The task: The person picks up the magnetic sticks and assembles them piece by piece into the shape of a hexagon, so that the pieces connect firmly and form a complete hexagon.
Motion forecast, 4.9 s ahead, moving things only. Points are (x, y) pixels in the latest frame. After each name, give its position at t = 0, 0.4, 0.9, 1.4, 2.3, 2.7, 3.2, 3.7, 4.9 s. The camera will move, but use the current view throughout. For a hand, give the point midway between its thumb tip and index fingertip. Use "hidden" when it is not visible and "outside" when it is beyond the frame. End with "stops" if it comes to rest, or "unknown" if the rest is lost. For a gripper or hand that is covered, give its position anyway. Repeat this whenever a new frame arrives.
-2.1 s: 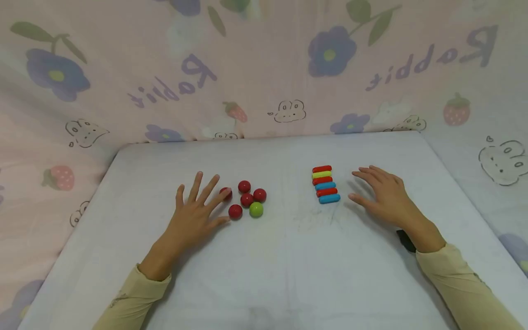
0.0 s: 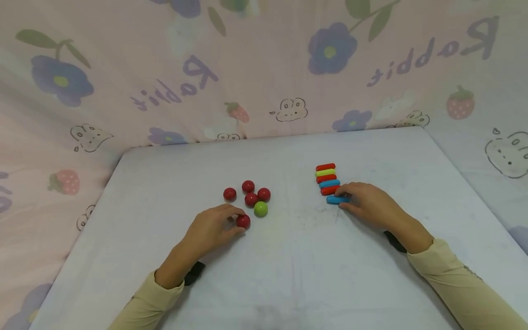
red magnetic ball: (243, 222) (241, 223) (242, 224) (258, 229) (261, 226) (261, 226) (262, 226) (262, 227) (238, 222)
blue magnetic stick: (337, 200) (337, 201) (337, 200) (323, 207) (288, 217) (283, 223) (282, 224) (281, 224) (255, 220)
left hand: (245, 226) (243, 226) (243, 227) (260, 232) (265, 229) (264, 229) (265, 228) (266, 229) (241, 225)
right hand: (343, 205) (342, 205) (342, 205) (326, 212) (290, 222) (285, 228) (285, 228) (284, 229) (270, 213)

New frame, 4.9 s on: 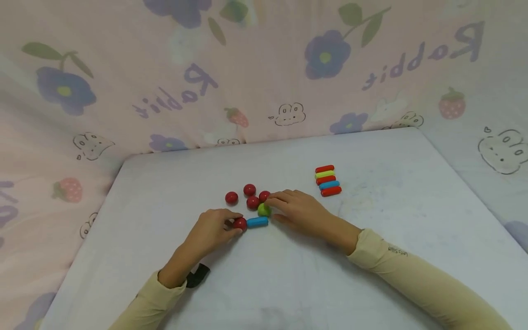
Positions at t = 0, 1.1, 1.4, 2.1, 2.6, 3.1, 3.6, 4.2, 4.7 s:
red magnetic ball: (240, 225) (240, 224) (242, 222) (247, 221) (253, 222) (253, 222) (253, 224) stops
blue magnetic stick: (257, 222) (257, 220) (259, 218) (264, 218) (270, 220) stops
green magnetic ball: (264, 210) (274, 213) (275, 215) (282, 215) (288, 215) stops
left hand: (243, 227) (243, 227) (245, 224) (251, 225) (257, 226) (256, 225) (257, 227) (260, 230) (260, 230)
right hand: (272, 214) (275, 218) (277, 218) (284, 220) (289, 220) stops

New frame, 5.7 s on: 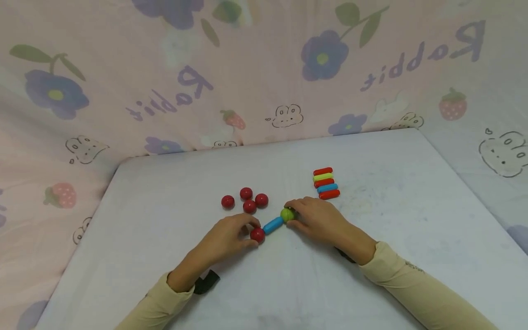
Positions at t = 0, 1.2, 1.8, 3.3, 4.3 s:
blue magnetic stick: (273, 225) (264, 223) stops
green magnetic ball: (288, 214) (274, 209) stops
red magnetic stick: (329, 194) (328, 195) (328, 198) (322, 200) (288, 209)
right hand: (290, 219) (330, 199) (330, 202) (325, 204) (288, 214)

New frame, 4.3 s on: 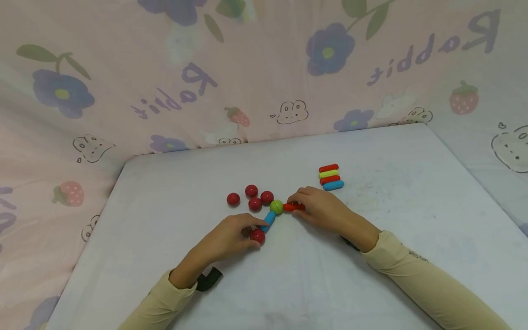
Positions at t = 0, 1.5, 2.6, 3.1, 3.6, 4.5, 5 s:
red magnetic ball: (257, 237) (240, 263) (238, 262) (237, 261) (238, 261) (238, 260) (236, 256)
blue magnetic stick: (268, 221) (248, 245) (246, 243) (246, 243) (246, 242) (246, 242) (244, 238)
green magnetic ball: (276, 207) (255, 226) (254, 225) (254, 225) (254, 225) (253, 223) (251, 219)
red magnetic stick: (294, 207) (273, 223) (272, 223) (271, 221) (271, 221) (269, 219) (268, 214)
red magnetic ball: (267, 197) (267, 197) (268, 198) (271, 198) (274, 197) (288, 197) (294, 202)
left hand: (266, 238) (260, 228) (258, 227) (258, 226) (258, 226) (257, 225) (255, 222)
right hand: (294, 212) (273, 226) (271, 201) (272, 202) (275, 200) (289, 201) (294, 205)

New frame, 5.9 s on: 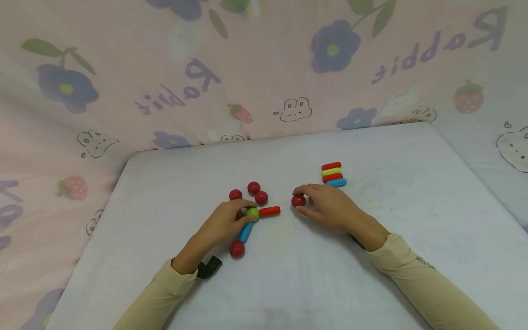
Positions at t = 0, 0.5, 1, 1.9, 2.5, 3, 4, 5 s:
red magnetic ball: (237, 249) (237, 251) (241, 253) (241, 255) (239, 254) (239, 253) (242, 256) (245, 259)
red magnetic ball: (298, 201) (295, 206) (292, 208) (291, 211) (290, 211) (282, 206) (278, 202) (277, 201)
blue magnetic stick: (336, 182) (336, 182) (336, 182) (336, 182) (336, 182) (336, 182) (336, 190) (325, 192)
red magnetic ball: (262, 198) (262, 198) (262, 198) (262, 198) (281, 197) (285, 189) stops
right hand: (298, 204) (296, 210) (292, 212) (291, 215) (293, 214) (307, 207) (341, 193) (330, 197)

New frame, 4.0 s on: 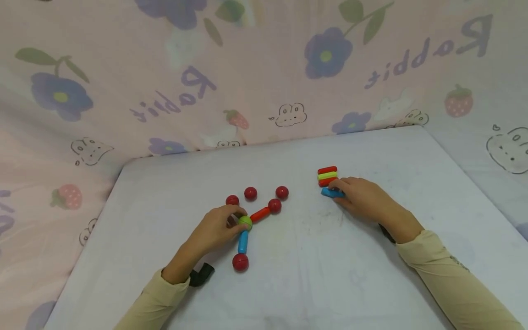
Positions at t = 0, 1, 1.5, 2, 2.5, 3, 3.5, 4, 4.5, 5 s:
red magnetic ball: (240, 262) (243, 264) (242, 265) (243, 266) (244, 265) (247, 267) (251, 268) (272, 266) (285, 263) (294, 256)
blue magnetic stick: (243, 242) (245, 243) (245, 244) (246, 245) (246, 245) (247, 246) (248, 247) (261, 249) (268, 249) (276, 250)
green magnetic ball: (245, 223) (246, 224) (246, 225) (247, 226) (248, 226) (247, 227) (246, 229) (249, 234) (253, 237) (257, 243)
red magnetic stick: (260, 214) (260, 215) (261, 215) (262, 217) (262, 216) (261, 217) (260, 217) (262, 220) (263, 222) (264, 226)
blue magnetic stick: (332, 193) (321, 196) (304, 201) (294, 208) (293, 210) (291, 210) (290, 210) stops
left hand: (250, 225) (251, 226) (251, 227) (253, 230) (253, 228) (252, 229) (251, 235) (256, 238) (259, 240) (263, 245)
right hand: (337, 197) (327, 201) (308, 205) (297, 212) stops

